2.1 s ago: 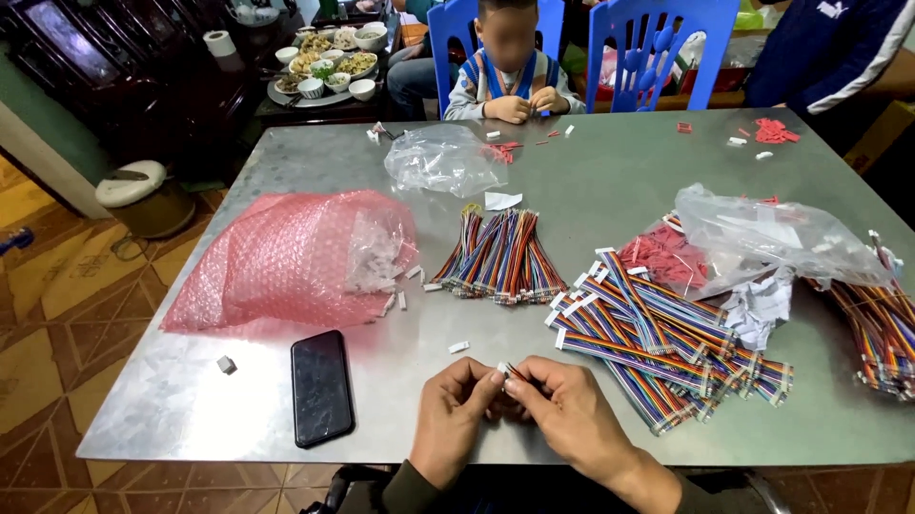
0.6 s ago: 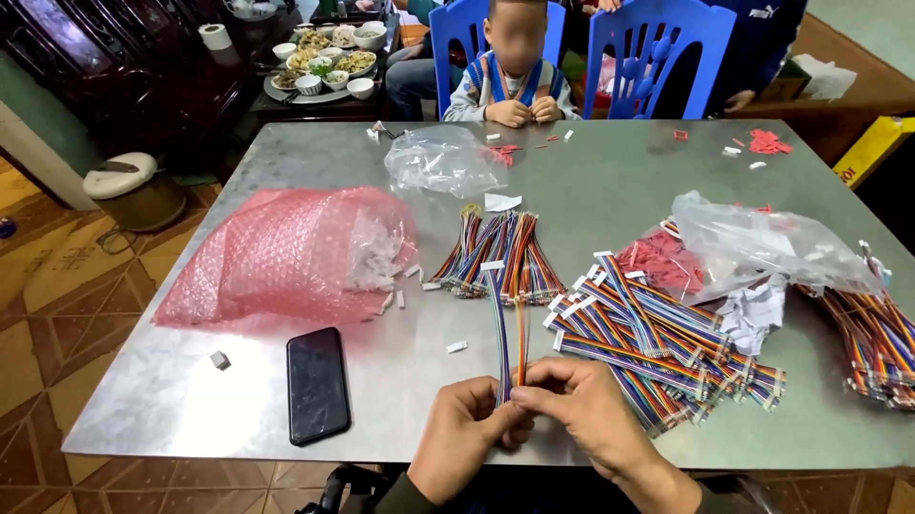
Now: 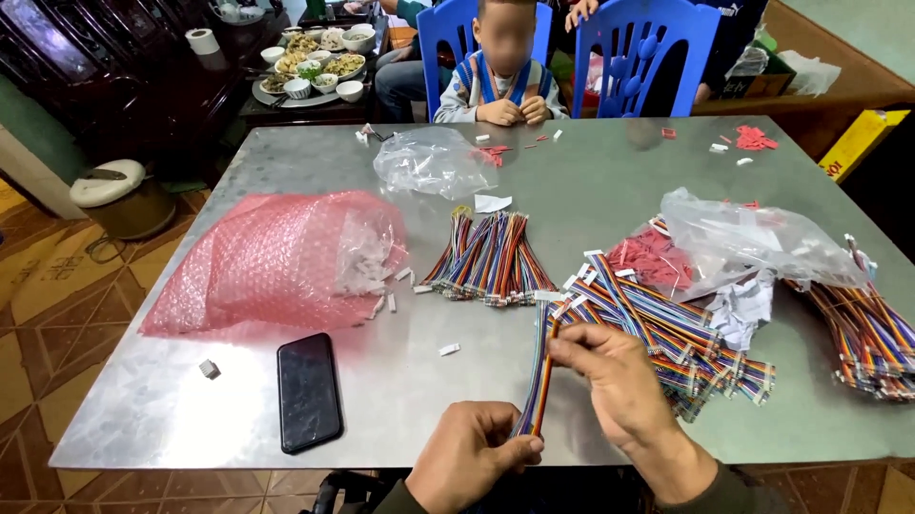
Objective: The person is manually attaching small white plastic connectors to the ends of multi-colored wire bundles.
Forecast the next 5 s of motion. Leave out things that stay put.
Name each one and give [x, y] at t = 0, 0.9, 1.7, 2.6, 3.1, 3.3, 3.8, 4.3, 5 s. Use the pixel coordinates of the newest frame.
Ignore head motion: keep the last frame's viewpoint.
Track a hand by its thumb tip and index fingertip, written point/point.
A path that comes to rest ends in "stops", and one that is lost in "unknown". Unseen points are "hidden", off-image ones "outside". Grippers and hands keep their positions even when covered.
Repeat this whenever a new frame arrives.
rainbow ribbon cable with white connector: [540, 378] [524, 456] [522, 453] [544, 435] [549, 447] [549, 451] [548, 450] [557, 446] [528, 410]
left hand: [543, 442]/[529, 458] [508, 392]/[501, 399] [504, 386]/[501, 396] [496, 381]/[503, 380] [481, 377]/[488, 366] [485, 378]/[490, 368] [486, 378]/[490, 370] [496, 386]/[499, 371] [496, 383]/[495, 371]
right hand: [548, 347]/[547, 342] [503, 408]/[515, 420] [504, 404]/[516, 415] [514, 378]/[519, 392] [516, 383]/[511, 396] stops

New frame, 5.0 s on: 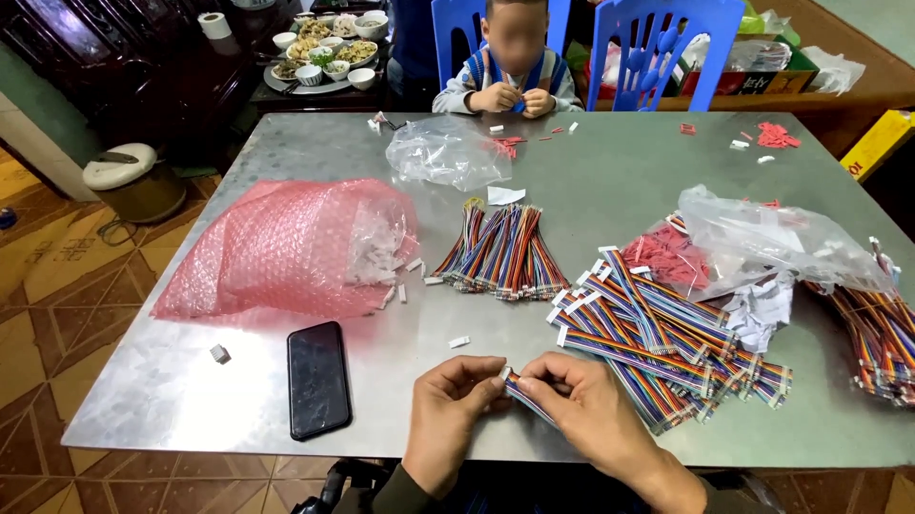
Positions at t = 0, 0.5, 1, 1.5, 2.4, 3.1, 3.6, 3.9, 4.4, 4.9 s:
rainbow ribbon cable with white connector: [538, 407] [536, 408] [530, 408] [523, 405] [612, 290] hidden hidden hidden hidden hidden
rainbow ribbon cable with split strands: hidden hidden hidden hidden hidden [526, 253] [526, 257] [527, 258] [520, 278] [528, 345]
left hand: [505, 379]/[504, 367] [507, 382]/[507, 371] [504, 384]/[507, 374] [500, 381]/[504, 371] [496, 372]/[475, 328] [501, 376]/[486, 339] [501, 376]/[487, 339] [500, 375]/[487, 340] [479, 360]/[485, 337] [526, 396]/[520, 405]
right hand: [519, 381]/[520, 397] [518, 385]/[523, 400] [514, 385]/[519, 405] [511, 388]/[506, 397] [594, 296]/[600, 288] [528, 261]/[535, 239] [526, 273]/[547, 277] [535, 286]/[546, 268] [533, 293]/[526, 293] [528, 370]/[528, 379]

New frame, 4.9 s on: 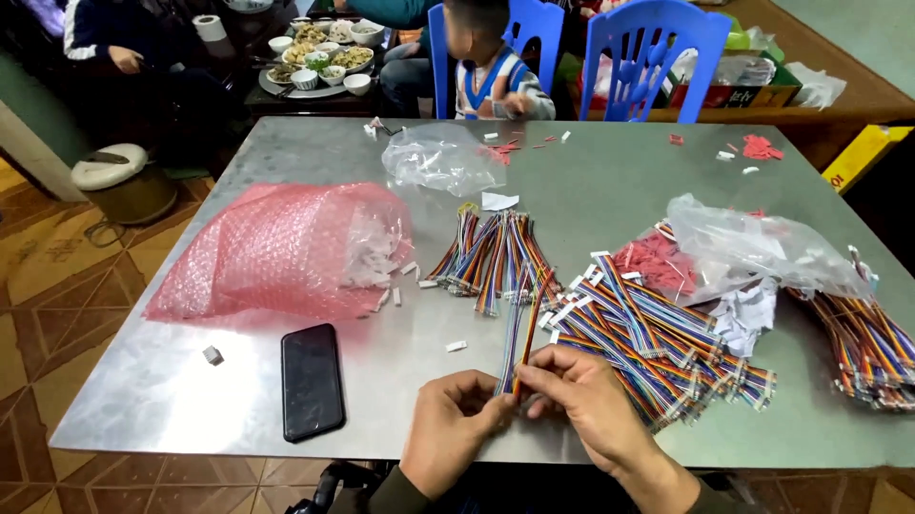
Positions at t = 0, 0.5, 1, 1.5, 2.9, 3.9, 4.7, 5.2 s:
rainbow ribbon cable with split strands: [519, 347] [520, 351] [530, 358] [554, 377] [549, 462] [559, 419] stops
small white plastic connector: [456, 346] [456, 346] [456, 346] [456, 346] [456, 346] hidden [496, 367] [503, 373]
left hand: [516, 397]/[511, 406] [515, 398]/[506, 404] [523, 415]/[508, 423] [541, 434]/[524, 443] [519, 402]/[506, 407] [455, 351]/[451, 352] [493, 365]/[501, 354] [501, 376]/[503, 382]
right hand: [518, 371]/[518, 380] [517, 378]/[511, 381] [510, 388]/[507, 385] [538, 359]/[539, 359] [504, 422]/[525, 428] [513, 380]/[521, 395] [511, 387]/[530, 404] [516, 380]/[520, 396]

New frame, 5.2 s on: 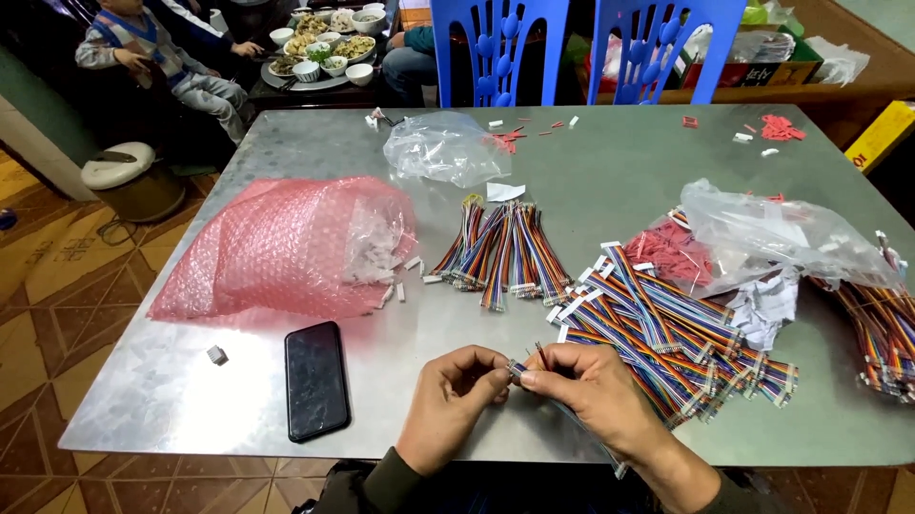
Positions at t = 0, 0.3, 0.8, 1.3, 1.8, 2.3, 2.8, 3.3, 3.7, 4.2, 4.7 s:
rainbow ribbon cable with split strands: [569, 411] [563, 404] [544, 390] [548, 388] [545, 387] [567, 392] [532, 362] [552, 384] [530, 376] [544, 375] [563, 394]
small white plastic connector: [509, 368] [510, 369] [511, 370] [509, 369] [499, 361] [506, 372] [515, 386] stops
left hand: [508, 371]/[510, 377] [511, 368]/[508, 383] [508, 364]/[505, 383] [504, 365]/[510, 372] [500, 358]/[502, 351] [540, 401]/[532, 403] [533, 397]/[537, 417] [549, 418]/[545, 433] [535, 396]/[526, 419] [542, 407]/[530, 430] [560, 444]/[549, 461]
right hand: [524, 375]/[528, 391] [523, 375]/[546, 398] [517, 382]/[541, 402] [524, 373]/[529, 389] [524, 377]/[542, 396] [555, 336]/[551, 338] [517, 381]/[509, 378] [543, 351]/[544, 360] [579, 325]/[584, 356] [520, 378]/[532, 393] [542, 356]/[552, 371]

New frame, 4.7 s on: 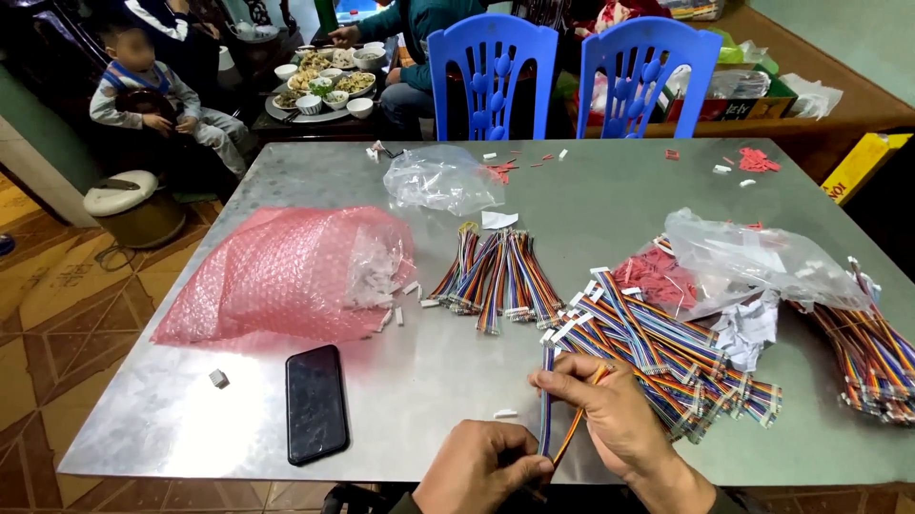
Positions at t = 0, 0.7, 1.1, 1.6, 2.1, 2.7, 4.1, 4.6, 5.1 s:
rainbow ribbon cable with split strands: [555, 414] [548, 476] [546, 461] [526, 412] [571, 430] [536, 398] [560, 431] [541, 411] [536, 411]
small white plastic connector: [505, 414] hidden hidden hidden hidden [496, 384] [511, 395] [505, 397] [502, 397]
left hand: [552, 463]/[542, 480] [512, 407]/[507, 411] [504, 398]/[500, 407] [503, 397]/[495, 409] [516, 419]/[504, 385] [495, 384]/[499, 372] [504, 405]/[512, 384] stops
right hand: [534, 377]/[543, 391] [509, 430]/[537, 445] [504, 418]/[524, 434] [505, 416]/[521, 433] [526, 386]/[543, 405] [520, 394]/[518, 410] [524, 411]/[544, 428] [515, 409]/[529, 430] [511, 410]/[519, 428]

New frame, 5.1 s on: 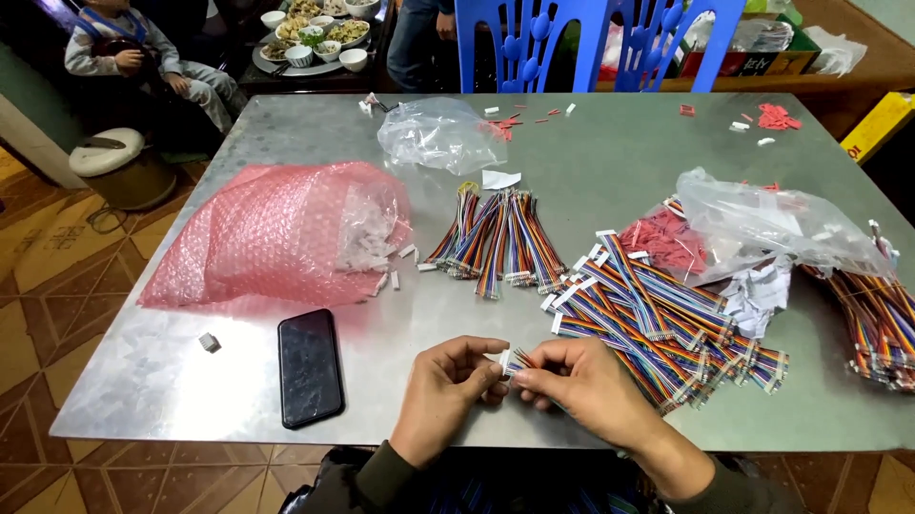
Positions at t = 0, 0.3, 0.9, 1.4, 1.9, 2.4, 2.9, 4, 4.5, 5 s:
rainbow ribbon cable with split strands: [538, 374] [535, 373] [533, 371] [526, 368] [520, 372] [532, 347] [516, 331] [546, 445] [548, 440] [588, 425]
small white plastic connector: [503, 361] [503, 362] [503, 360] [503, 354] [503, 357] [528, 259] [505, 249] hidden hidden [511, 390]
left hand: [502, 366]/[507, 349] [502, 366]/[509, 352] [499, 362]/[505, 349] [501, 355]/[500, 377] [496, 355]/[494, 377] [546, 405]/[542, 410] [529, 396]/[521, 409] [518, 378]/[508, 379] [507, 365]/[496, 379] [506, 383]/[517, 365]
right hand: [512, 374]/[520, 391] [513, 372]/[521, 391] [513, 369]/[516, 386] [506, 368]/[526, 394] [497, 373]/[512, 396] [550, 321]/[526, 326] [514, 367]/[523, 373] [507, 386]/[524, 396] [508, 381]/[515, 390] [523, 361]/[523, 371]

